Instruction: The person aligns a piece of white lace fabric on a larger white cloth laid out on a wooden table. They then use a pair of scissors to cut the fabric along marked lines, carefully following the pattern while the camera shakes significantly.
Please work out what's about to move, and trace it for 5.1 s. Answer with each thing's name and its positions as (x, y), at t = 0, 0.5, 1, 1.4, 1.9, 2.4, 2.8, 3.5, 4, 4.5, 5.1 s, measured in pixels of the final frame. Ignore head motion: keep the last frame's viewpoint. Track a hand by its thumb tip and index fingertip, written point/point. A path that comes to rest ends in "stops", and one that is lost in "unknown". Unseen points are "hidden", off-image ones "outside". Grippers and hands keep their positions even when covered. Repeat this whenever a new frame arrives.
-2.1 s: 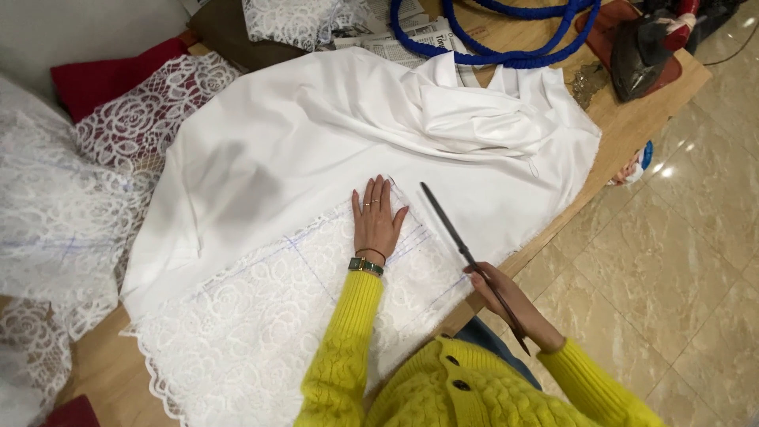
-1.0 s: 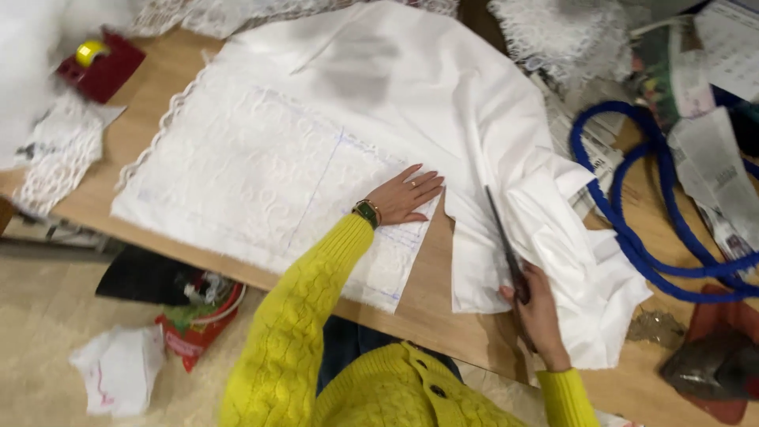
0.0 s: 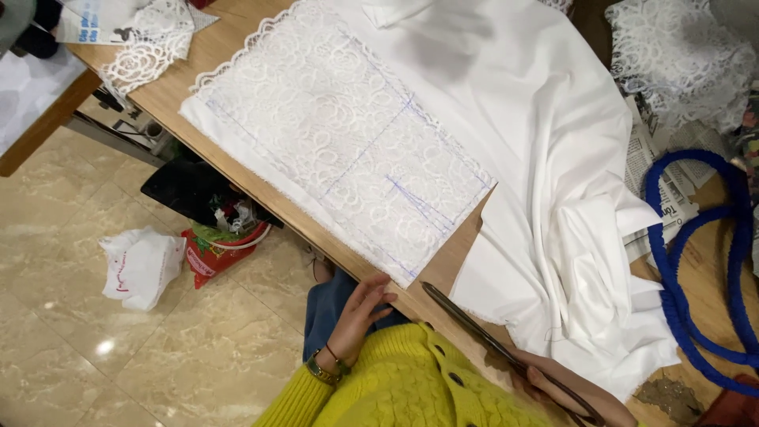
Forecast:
large dark tailor's scissors: (498, 348) (474, 332) (460, 325) (470, 335) (483, 346) (452, 323) (448, 316) (436, 304) (428, 297) (432, 296) (398, 273)
narrow white fabric strip: hidden hidden hidden hidden (402, 280) (398, 280) (400, 279) (396, 279) (393, 278) (392, 279) (387, 272)
left hand: (379, 289)/(389, 277) (386, 294)/(400, 288) (394, 280)/(400, 283) (375, 285)/(383, 279) (397, 275)/(399, 290) (397, 279)/(399, 290) (398, 280)/(401, 288) (399, 281)/(400, 290) stops
right hand: (535, 376)/(509, 351) (505, 345)/(483, 375) (482, 339)/(446, 324) (499, 347)/(475, 371) (509, 363)/(489, 384) (471, 340)/(444, 308) (466, 330)/(439, 306) (444, 318)/(427, 302) (426, 302)/(418, 295) (435, 300)/(421, 300) (403, 271)/(398, 282)

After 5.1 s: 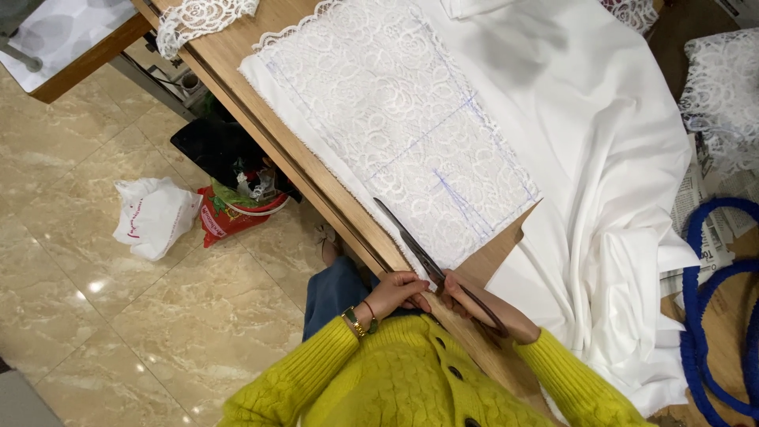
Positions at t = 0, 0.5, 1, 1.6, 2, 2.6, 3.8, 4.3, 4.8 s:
large dark tailor's scissors: (434, 272) (429, 266) (414, 249) (419, 244) (406, 228) (391, 208) (353, 163) (338, 149) (310, 121)
narrow white fabric strip: (419, 268) (416, 269) (411, 265) (391, 240) (379, 227) (378, 225) (376, 223) (372, 222) (366, 218)
left hand: (430, 283)/(429, 292) (428, 284)/(429, 294) (425, 284)/(427, 293) (368, 209)/(352, 197) (355, 196)/(355, 196) (356, 201)/(357, 197) (352, 200)/(356, 196) (350, 200)/(353, 198) (346, 198)/(350, 197)
right hand: (444, 271)/(429, 280) (435, 268)/(432, 286) (417, 245)/(427, 276) (428, 243)/(407, 248) (413, 227)/(394, 232) (390, 200)/(390, 231) (351, 159)/(363, 192) (334, 144)/(343, 180) (299, 111)/(316, 156)

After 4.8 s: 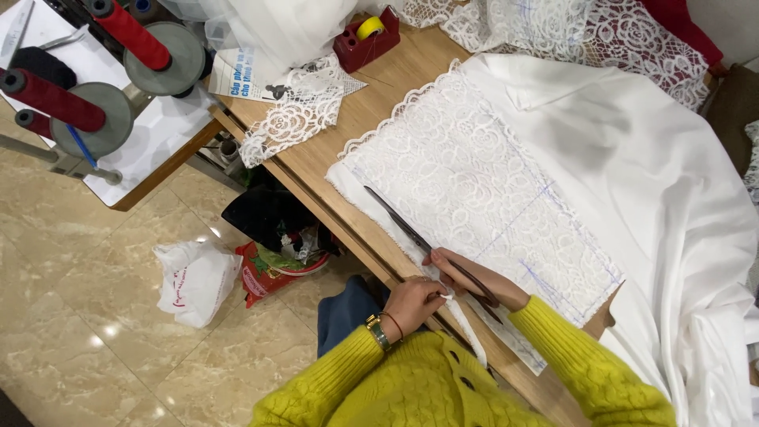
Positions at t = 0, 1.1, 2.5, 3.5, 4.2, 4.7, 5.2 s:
large dark tailor's scissors: (427, 248) (410, 233) (487, 267) (497, 298) (630, 383) (674, 399) (700, 378)
narrow white fabric strip: (453, 308) (438, 287) (290, 251) (307, 227) hidden hidden hidden
left hand: (442, 299)/(445, 296) (358, 194)/(330, 171) (217, 225)/(211, 226) (268, 201)/(253, 199) (526, 316)/(530, 279) (605, 306)/(605, 268) (619, 310)/(624, 276)
right hand: (426, 248)/(427, 275) (407, 225)/(411, 255) (494, 273)/(470, 284) (508, 306)/(476, 294) (649, 397)/(598, 368) (704, 407)/(641, 384) (734, 379)/(663, 368)

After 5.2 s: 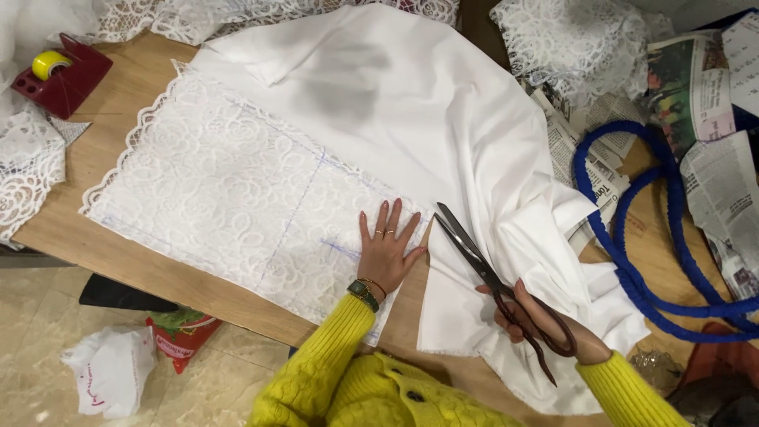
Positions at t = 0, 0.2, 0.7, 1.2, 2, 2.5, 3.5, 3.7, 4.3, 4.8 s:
large dark tailor's scissors: (498, 287) (497, 273) (498, 248) (498, 246) (469, 231) (462, 230) (428, 209) (428, 210) (412, 198) (400, 190)
left hand: (426, 248)/(418, 213) (426, 249)/(416, 212) (427, 248)/(414, 211) (428, 247)/(413, 209) (428, 247)/(409, 207) (427, 248)/(407, 208) (427, 248)/(406, 207) (406, 226)/(387, 194) (353, 184)/(335, 155) (351, 182)/(330, 152)
right hand: (517, 278)/(475, 289) (512, 265)/(478, 273) (507, 253)/(490, 247) (500, 253)/(491, 245) (479, 235)/(462, 238) (458, 232)/(451, 227) (422, 211)/(424, 219) (421, 211)/(430, 227) (408, 202)/(414, 214) (393, 195)/(400, 208)

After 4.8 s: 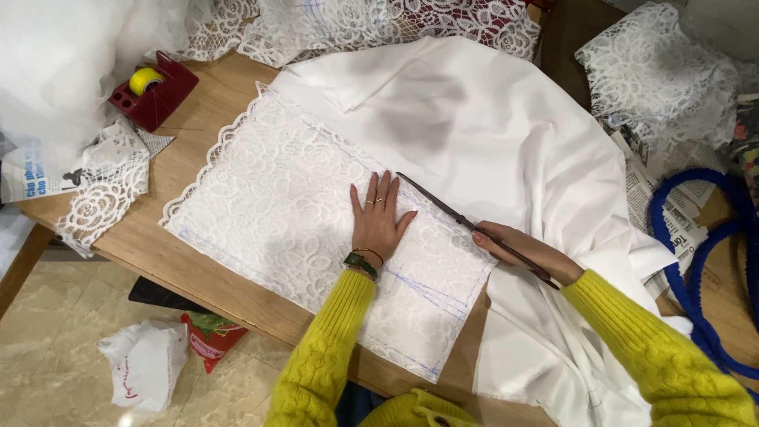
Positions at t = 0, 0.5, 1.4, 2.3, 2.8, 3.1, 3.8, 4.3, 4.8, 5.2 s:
large dark tailor's scissors: (472, 227) (448, 211) (437, 202) (419, 190) (394, 172) (383, 164) (363, 151) (348, 138) (345, 137) (336, 131)
left hand: (418, 211)/(397, 179) (415, 209)/(392, 175) (341, 160)/(334, 137) (338, 162)/(331, 136) (338, 161)/(321, 129) (338, 161)/(318, 127) (318, 139)/(306, 114) (288, 121)/(275, 96) stops
right hand: (469, 232)/(468, 243) (440, 216)/(443, 222) (440, 207)/(441, 224) (417, 190)/(418, 197) (387, 174)/(397, 191) (376, 168)/(389, 189) (352, 154)/(368, 178) (337, 138)/(351, 162) (340, 134)/(353, 162) (329, 126)/(345, 155)

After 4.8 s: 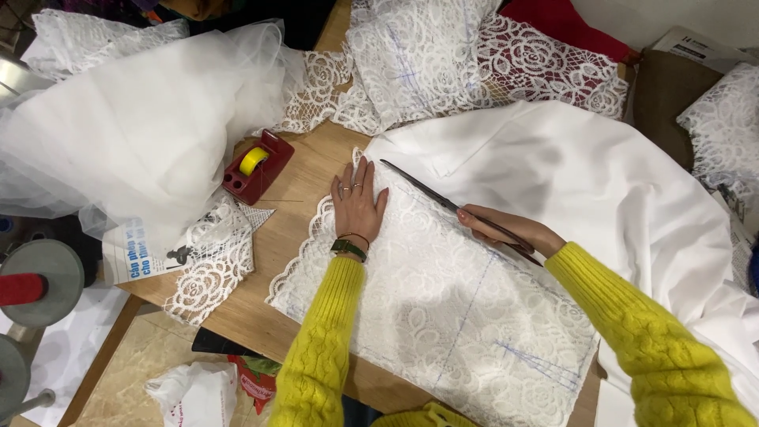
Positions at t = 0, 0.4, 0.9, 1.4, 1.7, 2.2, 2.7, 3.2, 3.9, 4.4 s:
large dark tailor's scissors: (457, 210) (449, 205) (442, 200) (442, 200) (439, 197) (470, 199) (573, 324) (563, 356) (556, 390) outside
white lace panel with blue markings: (433, 297) (433, 297) (433, 297) (433, 297) (433, 297) (433, 297) (440, 286) (465, 307) (480, 326) (480, 326)
left hand: (386, 189)/(371, 164) (386, 187)/(369, 163) (386, 188)/(369, 162) (388, 188)/(369, 162) (388, 187)/(369, 161) (390, 186)/(369, 161) (308, 256)/(297, 249) (346, 275)/(350, 259) (361, 367)/(359, 357) (306, 373)/(299, 362)
right hand: (458, 212)/(459, 231) (449, 205)/(452, 225) (436, 201)/(445, 218) (430, 202)/(441, 217) (428, 198)/(438, 215) (465, 210)/(467, 212) (573, 331)/(552, 331) (563, 368)/(544, 355) (552, 422)/(541, 390) outside

